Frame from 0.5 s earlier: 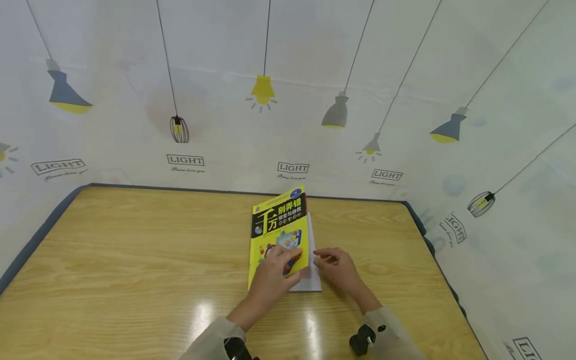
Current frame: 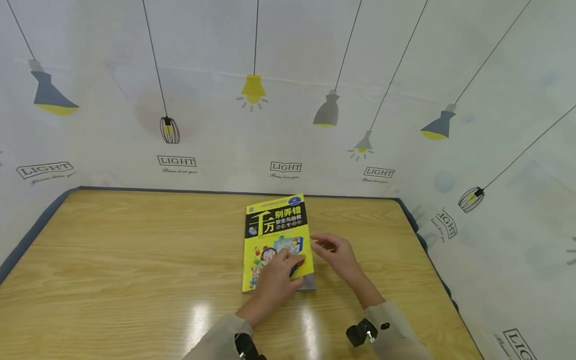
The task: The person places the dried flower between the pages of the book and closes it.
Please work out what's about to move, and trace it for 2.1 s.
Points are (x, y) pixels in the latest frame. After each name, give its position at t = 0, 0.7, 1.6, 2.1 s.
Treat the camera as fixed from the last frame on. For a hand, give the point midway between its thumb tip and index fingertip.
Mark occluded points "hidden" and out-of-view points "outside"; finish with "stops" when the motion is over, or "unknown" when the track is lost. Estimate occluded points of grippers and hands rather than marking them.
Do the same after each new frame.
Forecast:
left hand: (306, 262) (305, 273) (298, 274) (294, 268)
right hand: (312, 238) (309, 254) (308, 258) (310, 250)

